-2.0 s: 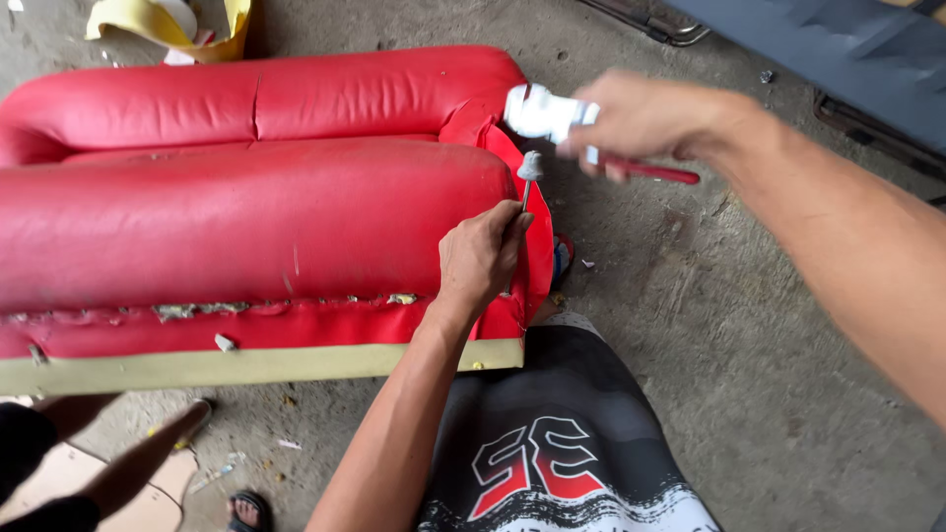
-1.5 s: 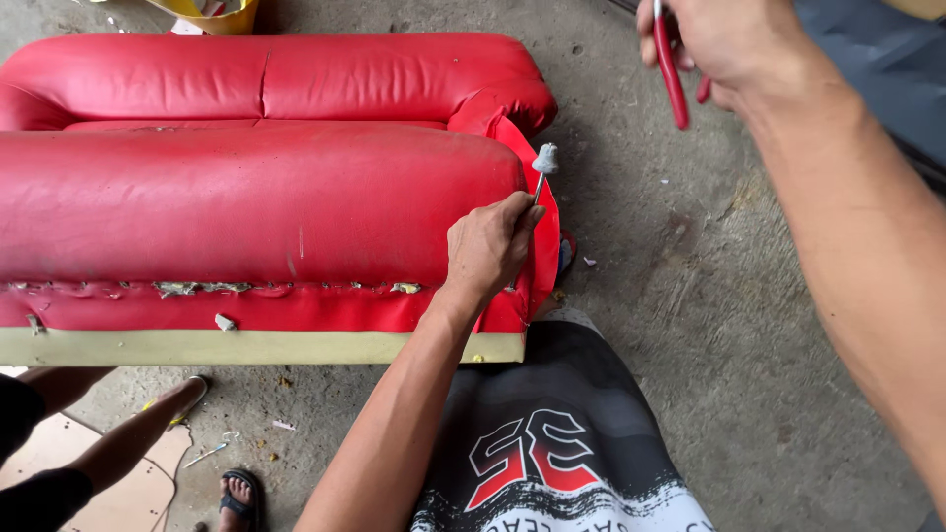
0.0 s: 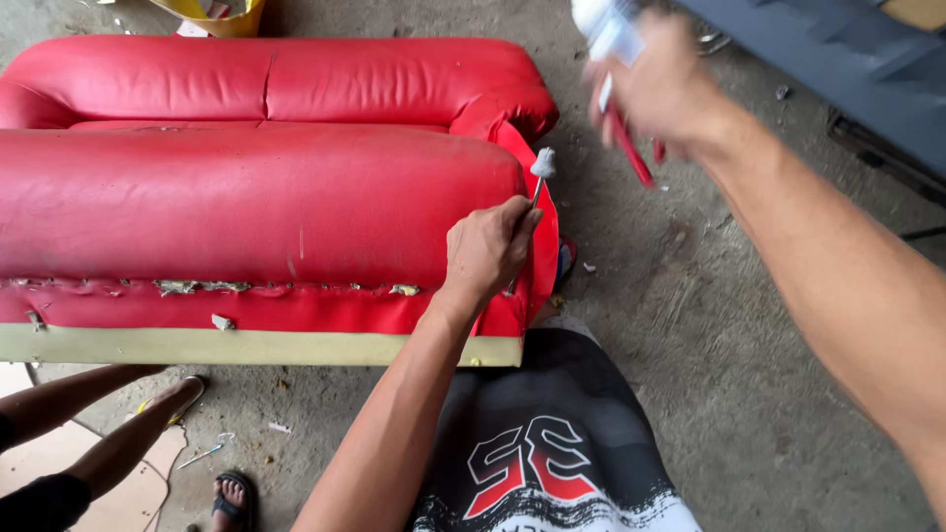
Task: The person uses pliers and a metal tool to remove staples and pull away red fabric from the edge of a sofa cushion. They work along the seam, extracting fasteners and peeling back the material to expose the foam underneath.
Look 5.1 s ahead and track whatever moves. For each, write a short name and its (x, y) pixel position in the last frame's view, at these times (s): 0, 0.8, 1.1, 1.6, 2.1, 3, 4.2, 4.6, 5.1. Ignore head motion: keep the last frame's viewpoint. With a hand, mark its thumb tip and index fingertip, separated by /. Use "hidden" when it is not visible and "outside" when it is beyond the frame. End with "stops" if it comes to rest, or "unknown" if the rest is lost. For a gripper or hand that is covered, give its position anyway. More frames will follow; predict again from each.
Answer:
red-handled pliers: (618, 81) (604, 160) (602, 158) (599, 152) (641, 59) (564, 366) (539, 365) (516, 385) (485, 371)
metal screwdriver with worn gray handle: (532, 210) (533, 211) (533, 211) (534, 210) (533, 209) (444, 350) hidden (385, 478) (343, 487)
left hand: (542, 211)/(529, 217) (542, 212)/(529, 221) (544, 211)/(528, 223) (541, 212)/(526, 223) (541, 211)/(526, 222) (423, 370)/(439, 351) outside (372, 504)/(392, 480) (333, 502)/(341, 481)
right hand: (590, 89)/(585, 109) (603, 116)/(600, 139) (599, 112)/(597, 136) (595, 84)/(603, 115) (594, 98)/(592, 127) (558, 361)/(541, 362) (529, 364)/(523, 361) (506, 381)/(487, 377) (482, 349)/(455, 350)

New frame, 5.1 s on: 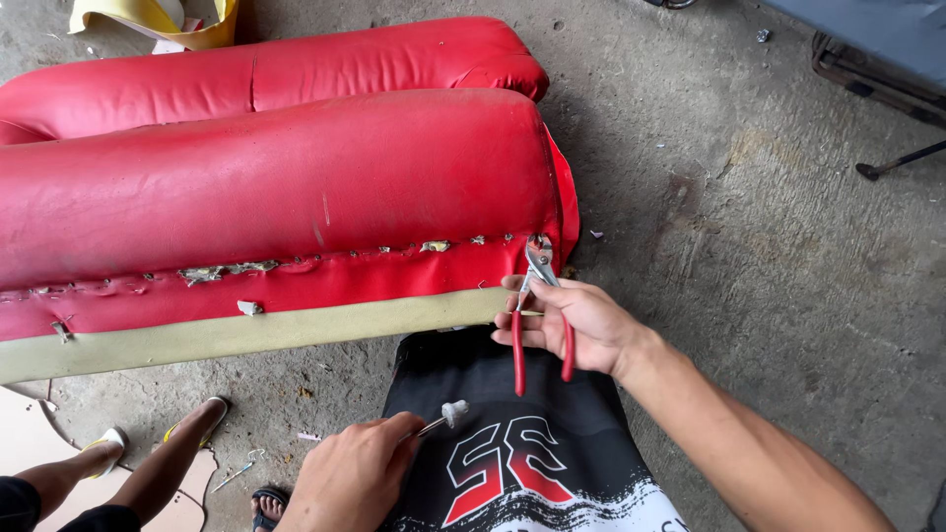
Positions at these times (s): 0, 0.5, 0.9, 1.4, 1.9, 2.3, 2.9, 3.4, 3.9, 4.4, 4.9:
red-handled pliers: (542, 299) (581, 292) (582, 273) (593, 297) (614, 296) (615, 311) (612, 317) (594, 141) outside (538, 16) (537, 36)
metal screwdriver with worn gray handle: (418, 432) (420, 431) (430, 434) (442, 403) (433, 258) (477, 198) (504, 205) (507, 176) (505, 171) (506, 167) (507, 163)
left hand: (412, 445)/(414, 428) (416, 443)/(417, 425) (422, 446)/(423, 428) (434, 412)/(432, 399) (449, 268)/(442, 262) (491, 207)/(486, 195) (514, 207)/(511, 200) (515, 176)/(509, 170) (524, 156)/(516, 150) (528, 150)/(522, 147) (529, 142)/(526, 144)
right hand: (536, 277)/(508, 284) (560, 283)/(566, 304) (575, 274)/(582, 273) (590, 297)/(570, 291) (612, 296)/(584, 283) (609, 308)/(589, 294) (607, 313)/(589, 298) (598, 192)/(599, 136) (534, 55)/outside (510, 64)/(484, 24) (518, 38)/(498, 37)

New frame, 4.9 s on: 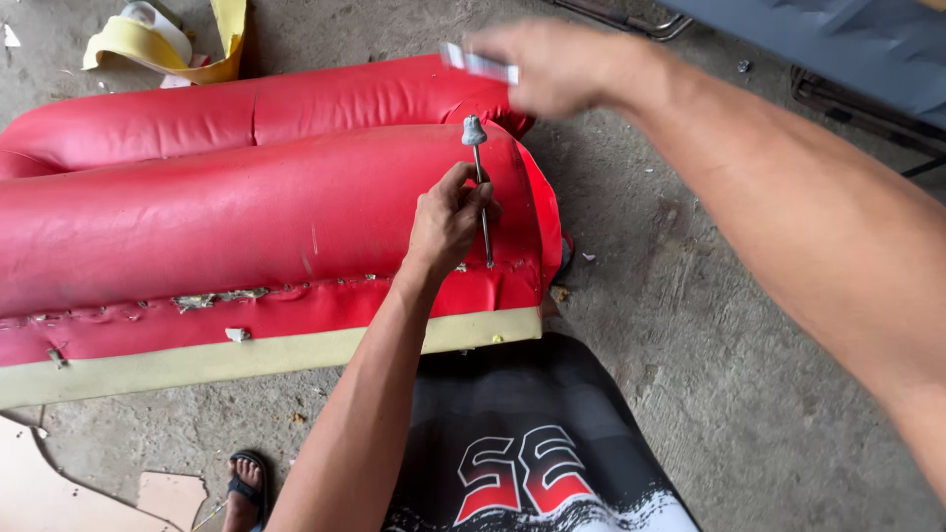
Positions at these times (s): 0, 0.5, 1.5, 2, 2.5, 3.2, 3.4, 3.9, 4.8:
red-handled pliers: (503, 71) (496, 82) (483, 104) (518, 49) (527, 138) (523, 40) (534, 101) (548, 19) (513, 32)
left hand: (500, 169)/(498, 170) (496, 162)/(496, 166) (489, 161)/(491, 166) (490, 165)/(490, 168) (490, 172)/(483, 157) (492, 159)/(494, 155) (496, 151)/(497, 160) (496, 143)/(500, 155) (492, 144)/(497, 160)
right hand: (484, 73)/(467, 73) (506, 89)/(450, 69) (480, 107)/(417, 17) (484, 69)/(468, 52) (499, 149)/(487, 138) (497, 68)/(491, 35) (513, 115)/(520, 109) outside/(487, 35) (495, 52)/(505, 69)

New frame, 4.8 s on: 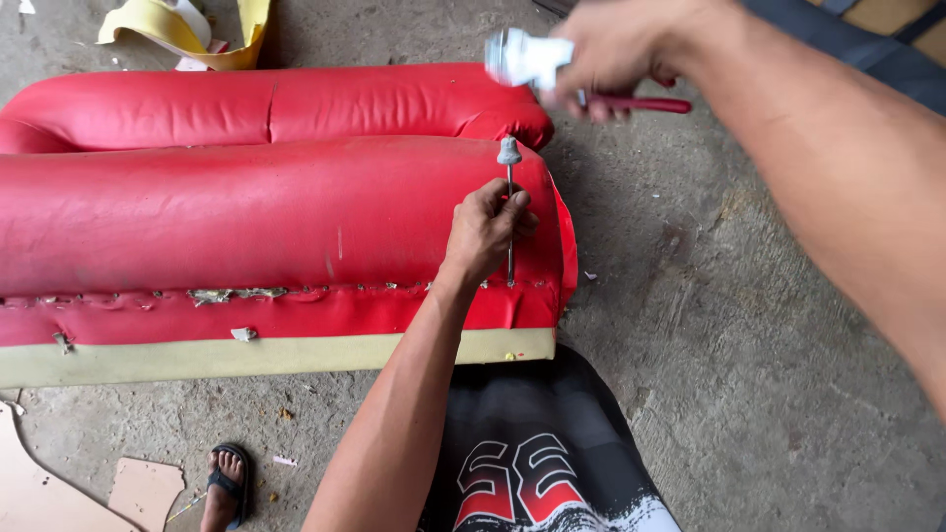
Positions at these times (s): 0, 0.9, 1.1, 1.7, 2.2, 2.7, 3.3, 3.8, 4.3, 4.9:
red-handled pliers: (569, 74) (590, 351) (565, 366) (462, 359) (516, 408) (426, 349) (512, 350) (528, 339) (478, 329) (458, 268)
metal screwdriver with worn gray handle: (510, 207) (396, 244) (383, 307) (478, 338) (498, 403) (571, 348) (535, 339) (547, 320) (553, 330) (560, 325)
left hand: (536, 177)/(537, 191) (406, 245)/(420, 258) (394, 306)/(400, 321) (479, 348)/(486, 362) (541, 418)/(531, 401) (452, 345)/(435, 358) (536, 341)/(531, 357) (553, 319)/(558, 331) (497, 307)/(485, 297) (479, 259)/(470, 213)
right hand: (549, 91)/(556, 108) (589, 352)/(573, 356) (567, 370)/(548, 370) (479, 410)/(482, 352) (535, 404)/(527, 395) (574, 388)/(563, 387) (547, 376)/(532, 370) (571, 346)/(559, 351) (568, 345)/(560, 358) (571, 334)/(568, 337)

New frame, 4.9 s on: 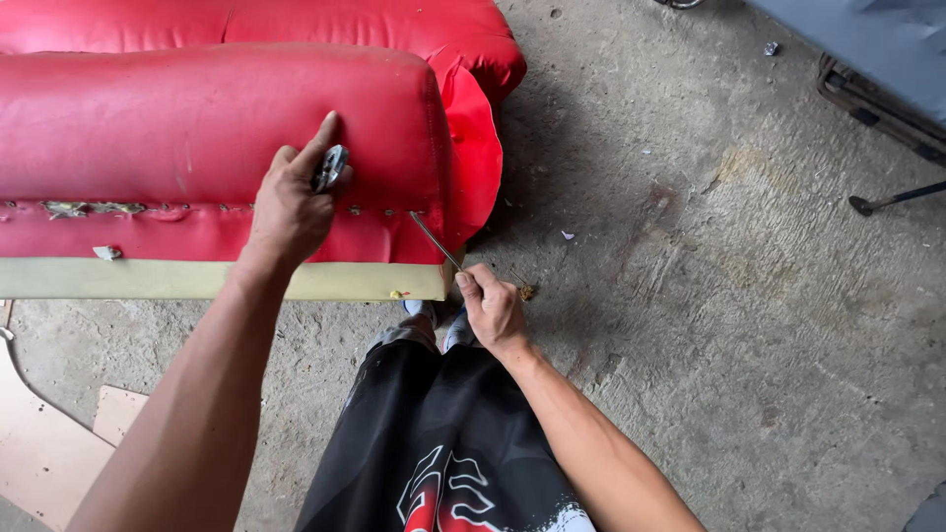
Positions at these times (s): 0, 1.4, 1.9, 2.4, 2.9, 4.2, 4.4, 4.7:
red-handled pliers: (319, 180) (305, 185) (298, 191) (301, 187) (303, 188) (296, 187) stops
metal screwdriver with worn gray handle: (448, 257) (426, 260) (422, 259) (421, 259) (429, 248) (391, 269) (377, 271) (369, 275)
left hand: (346, 171)/(333, 113) (312, 185)/(313, 103) (304, 195)/(305, 113) (305, 197)/(306, 110) (315, 196)/(310, 111) (298, 193)/(305, 113) stops
right hand: (456, 267)/(461, 273) (438, 276)/(446, 291) (434, 278)/(443, 301) (432, 275)/(440, 307) (429, 258)/(453, 275) (396, 295)/(391, 316) (381, 296)/(370, 319) (373, 300)/(356, 323)

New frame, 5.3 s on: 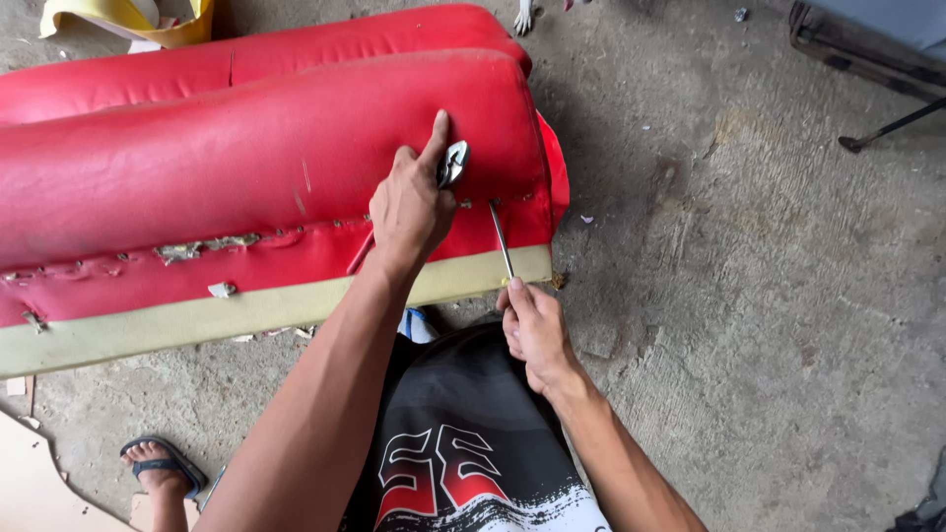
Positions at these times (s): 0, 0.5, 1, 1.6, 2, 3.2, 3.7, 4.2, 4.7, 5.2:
red-handled pliers: (435, 186) (439, 185) (440, 185) (455, 281) (546, 226) (516, 284) (514, 277) (510, 277) (504, 272) (502, 274)
metal screwdriver with worn gray handle: (506, 257) (508, 254) (522, 248) (549, 181) (557, 149) (531, 120) (543, 117) (531, 109) (505, 111) (492, 126)
left hand: (434, 194)/(441, 113) (441, 196)/(444, 107) (443, 192)/(442, 113) (470, 235)/(475, 264) (523, 176)/(541, 188) (484, 245)/(507, 251) (487, 232)/(503, 243) stops
right hand: (517, 281)/(503, 308) (521, 276)/(508, 302) (530, 273)/(535, 274) (584, 180)/(559, 173) (595, 138)/(559, 136) (541, 109)/(542, 108) (558, 106)/(563, 91) (547, 96)/(546, 96) (525, 103)/(535, 92) (506, 118)/(525, 94)

